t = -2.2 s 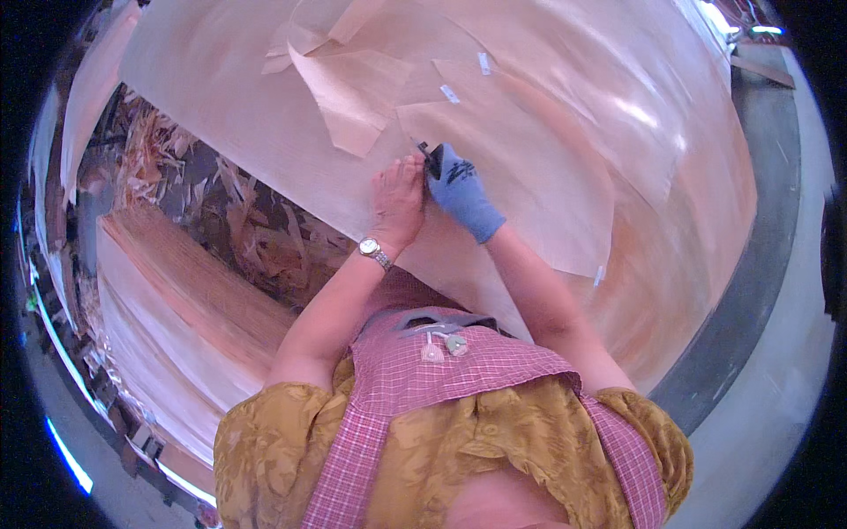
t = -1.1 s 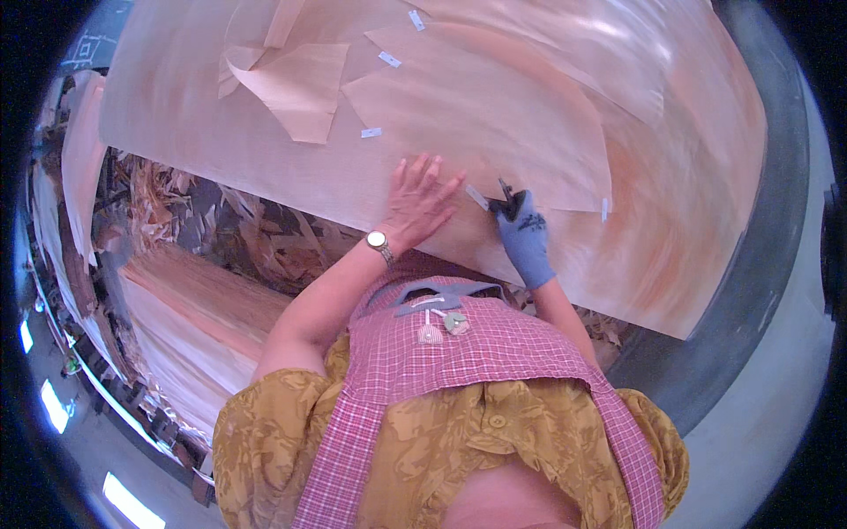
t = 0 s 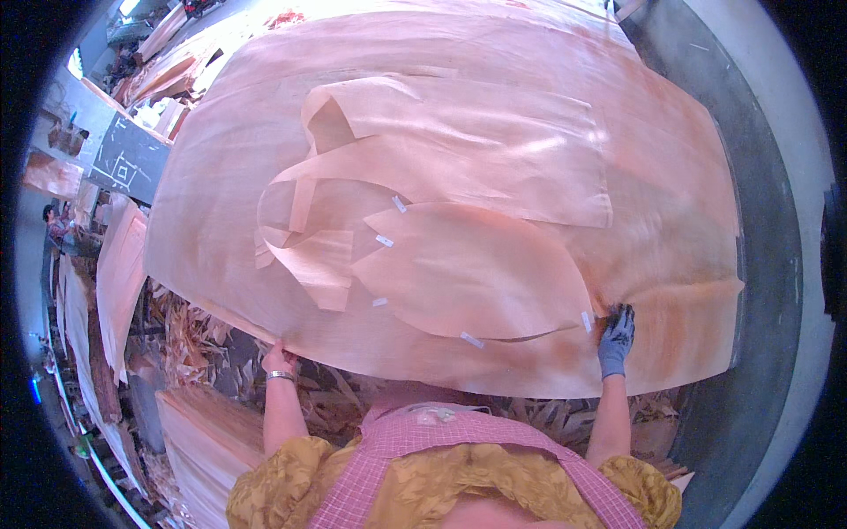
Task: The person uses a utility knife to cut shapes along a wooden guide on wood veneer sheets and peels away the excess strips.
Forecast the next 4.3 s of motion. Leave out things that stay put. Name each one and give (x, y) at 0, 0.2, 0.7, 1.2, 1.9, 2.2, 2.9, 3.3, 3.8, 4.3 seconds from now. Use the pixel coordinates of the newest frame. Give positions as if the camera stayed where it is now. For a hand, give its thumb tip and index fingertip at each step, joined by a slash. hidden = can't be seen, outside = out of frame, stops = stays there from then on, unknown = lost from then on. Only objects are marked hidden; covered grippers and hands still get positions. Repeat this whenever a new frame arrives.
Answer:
utility knife: (613, 315) (628, 320) (631, 283) (620, 292) (551, 189) (507, 123) (515, 158) (482, 139) (457, 114) (430, 128)
large veneer sheet: (443, 205) (432, 203) (431, 208) (427, 196) (393, 244) stops
veneer offcut with curled strips: (470, 145) (468, 149) (469, 161) (468, 161) (447, 148) (447, 148) (437, 169) (421, 166) (401, 155) (388, 151)
left hand: (278, 337)/(282, 338) (281, 351)/(285, 351) (305, 367)/(306, 367) (285, 348)/(283, 351) (349, 198)/(342, 194) (335, 190)/(331, 188) (325, 216)/(316, 214) (296, 228)/(291, 225) (280, 199)/(277, 196) (276, 114)/(285, 124)
right hand: (614, 318)/(626, 305) (627, 321)/(637, 307) (630, 284)/(640, 273) (623, 290)/(633, 281) (549, 188)/(555, 179) (509, 120)/(513, 108) (520, 156)/(513, 141) (489, 137)/(476, 122) (460, 114)/(457, 108) (434, 128)/(427, 105)

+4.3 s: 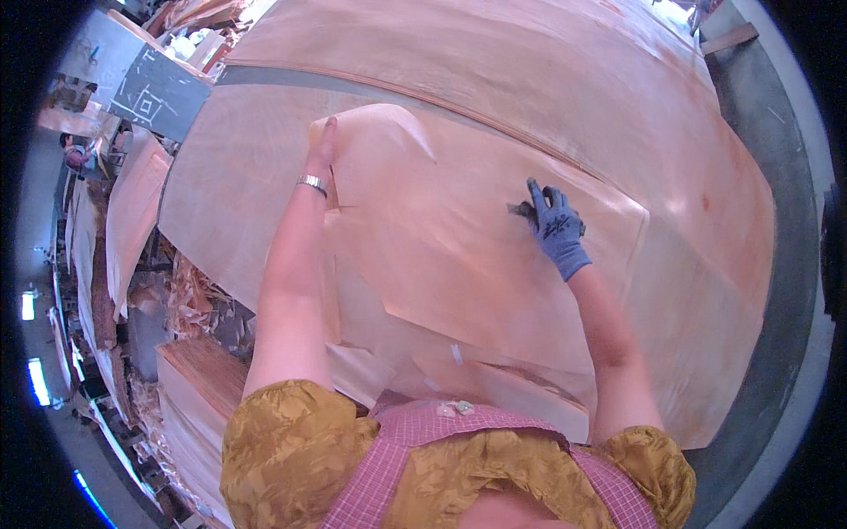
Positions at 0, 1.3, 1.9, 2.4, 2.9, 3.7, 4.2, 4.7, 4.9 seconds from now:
utility knife: (528, 212) (494, 171) (446, 158) (381, 118) (404, 112) (364, 124) (375, 150) (424, 192) (490, 206)
veneer offcut with curled strips: (470, 245) (454, 240) (454, 238) (475, 261) stops
left hand: (332, 119)/(343, 129) (354, 106)/(338, 99) (373, 122)/(360, 98) (352, 116)/(345, 89) (351, 120)/(357, 106) (346, 118)/(348, 97) (366, 120)/(362, 107) (416, 145)/(408, 127) (411, 144)/(407, 124)
right hand: (533, 212)/(535, 180) (492, 177)/(490, 161) (444, 162)/(447, 169) (387, 121)/(393, 116) (414, 113)/(417, 108) (364, 131)/(374, 129) (383, 165)/(388, 155) (432, 197)/(436, 193) (503, 212)/(505, 209)

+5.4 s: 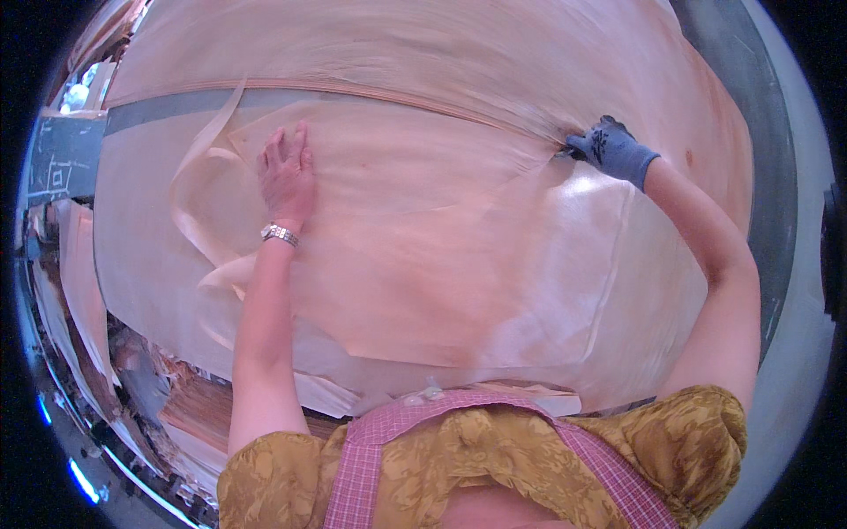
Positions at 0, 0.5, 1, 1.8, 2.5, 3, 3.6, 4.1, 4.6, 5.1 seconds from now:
utility knife: (572, 151) (585, 149) (541, 259) (479, 271) (485, 256) (480, 251) (377, 313) (360, 335) (150, 314) hidden
veneer offcut with curled strips: (437, 258) (437, 258) (437, 258) (447, 285) (436, 273) (448, 262) (452, 291) (424, 283) (462, 281) (462, 281)
leaf-shaped veneer patch: hidden (402, 149) (402, 149) (412, 149) (354, 167) stops
left hand: (306, 151)/(303, 124) (305, 151)/(302, 124) (306, 148)/(302, 122) (315, 142)/(298, 107) (255, 270)/(251, 262) (246, 305)/(239, 275) (214, 267)/(221, 246) (179, 336)/(176, 329) unknown
right hand: (580, 150)/(575, 148) (598, 149)/(595, 145) (536, 255)/(542, 219) (481, 270)/(492, 246) (487, 251)/(496, 230) (485, 248)/(493, 226) (379, 312)/(368, 302) (360, 352)/(361, 330) (151, 320)/(152, 312) unknown

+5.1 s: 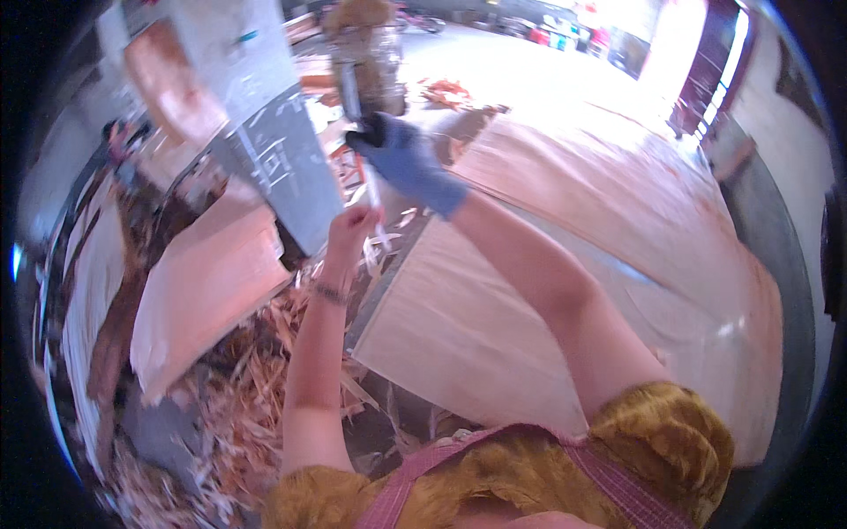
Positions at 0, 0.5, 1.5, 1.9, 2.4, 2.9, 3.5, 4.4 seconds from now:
utility knife: (368, 130) (399, 231) (710, 356) (705, 364) (659, 306) (647, 303) (640, 299) (723, 345)
long white tape strip: (369, 185) (384, 253) (697, 348) (695, 357) (656, 330) (643, 331) (641, 332) (712, 355)
left hand: (379, 213)/(380, 218) (357, 230)/(385, 224) (656, 336)/(650, 309) (637, 329)/(637, 301) (628, 317)/(627, 295) (625, 314)/(627, 294) (624, 304)/(631, 289) (641, 296)/(642, 288)
right hand: (350, 137)/(361, 134) (390, 229)/(397, 230) (700, 353)/(695, 353) (699, 358)/(691, 362) (654, 299)/(647, 300) (641, 297)/(634, 298) (633, 294)/(628, 298) (718, 339)/(712, 339)

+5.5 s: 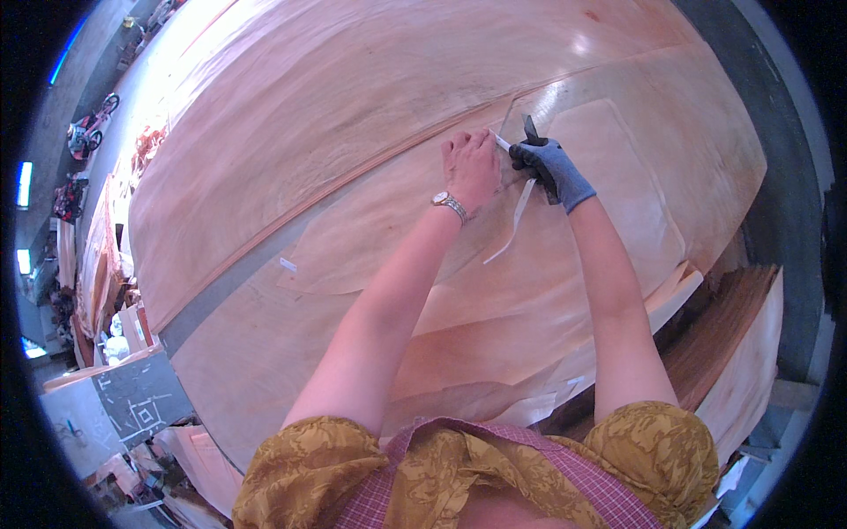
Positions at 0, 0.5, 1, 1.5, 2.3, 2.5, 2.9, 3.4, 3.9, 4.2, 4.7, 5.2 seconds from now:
utility knife: (536, 143) (530, 148) (591, 151) (505, 202) (525, 187) (503, 213) (425, 240) (442, 283) (374, 425) (607, 317) (698, 298) (643, 315)
long white tape strip: (523, 198) (518, 201) (571, 163) (501, 257) (541, 242) (519, 277) (448, 281) (418, 293) (351, 467) (542, 365) (640, 324) (593, 345)
left hand: (493, 156)/(493, 136) (498, 170)/(502, 144) (450, 179)/(450, 155) (463, 223)/(462, 196) (473, 235)/(475, 208) (400, 254)/(394, 223) (404, 294)/(396, 262) (419, 294)/(420, 267) (430, 310)/(415, 269) (421, 352)/(405, 309) (639, 359)/(640, 316) (602, 365)/(601, 364)
right hand: (517, 146)/(514, 153) (516, 151)/(517, 159) (579, 163)/(576, 164) (489, 209)/(487, 215) (521, 201)/(528, 198) (481, 229)/(480, 230) (423, 259)/(438, 248) (429, 299)/(436, 300) (372, 441)/(380, 416) (590, 315)/(575, 310) (703, 280)/(677, 284) (630, 322)/(607, 318)

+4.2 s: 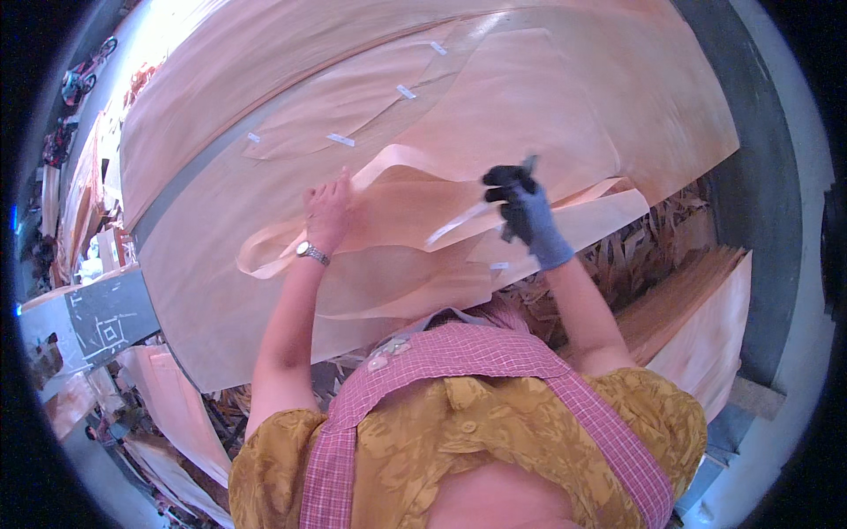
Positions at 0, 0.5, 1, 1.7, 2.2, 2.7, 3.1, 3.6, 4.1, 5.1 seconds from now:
utility knife: (521, 183) (599, 141) (542, 155) (420, 216) (512, 183) (535, 152) (496, 16) (421, 41) (365, 68) (514, 37)
large veneer sheet: (430, 179) (430, 179) (430, 179) (430, 179) (430, 179) (430, 179) (430, 179) (430, 179) (430, 179) (419, 202)
veneer offcut with curled strips: (483, 165) (483, 165) (483, 165) (483, 165) (483, 165) (454, 167) (387, 75) outside (278, 30) (268, 19)
long white tape strip: (457, 222) (537, 157) (484, 164) (398, 224) (315, 343) (303, 359) (268, 311) (219, 145) (274, 262) (251, 273)
left hand: (354, 218)/(344, 174) (537, 187)/(533, 146) (489, 171)/(492, 178) (378, 95)/(389, 104) (359, 215)/(326, 171) (344, 231)/(332, 196) (273, 140)/(267, 146) (157, 21)/(152, 23) (264, 133)/(228, 126) (243, 154)/(240, 140)
right hand: (503, 175)/(490, 173) (600, 123)/(571, 124) (526, 154)/(506, 156) (416, 230)/(400, 218) (505, 207)/(505, 171) (536, 157)/(538, 148) (493, 21)/(495, 13) outside (367, 76)/(369, 58) (522, 40)/(510, 27)

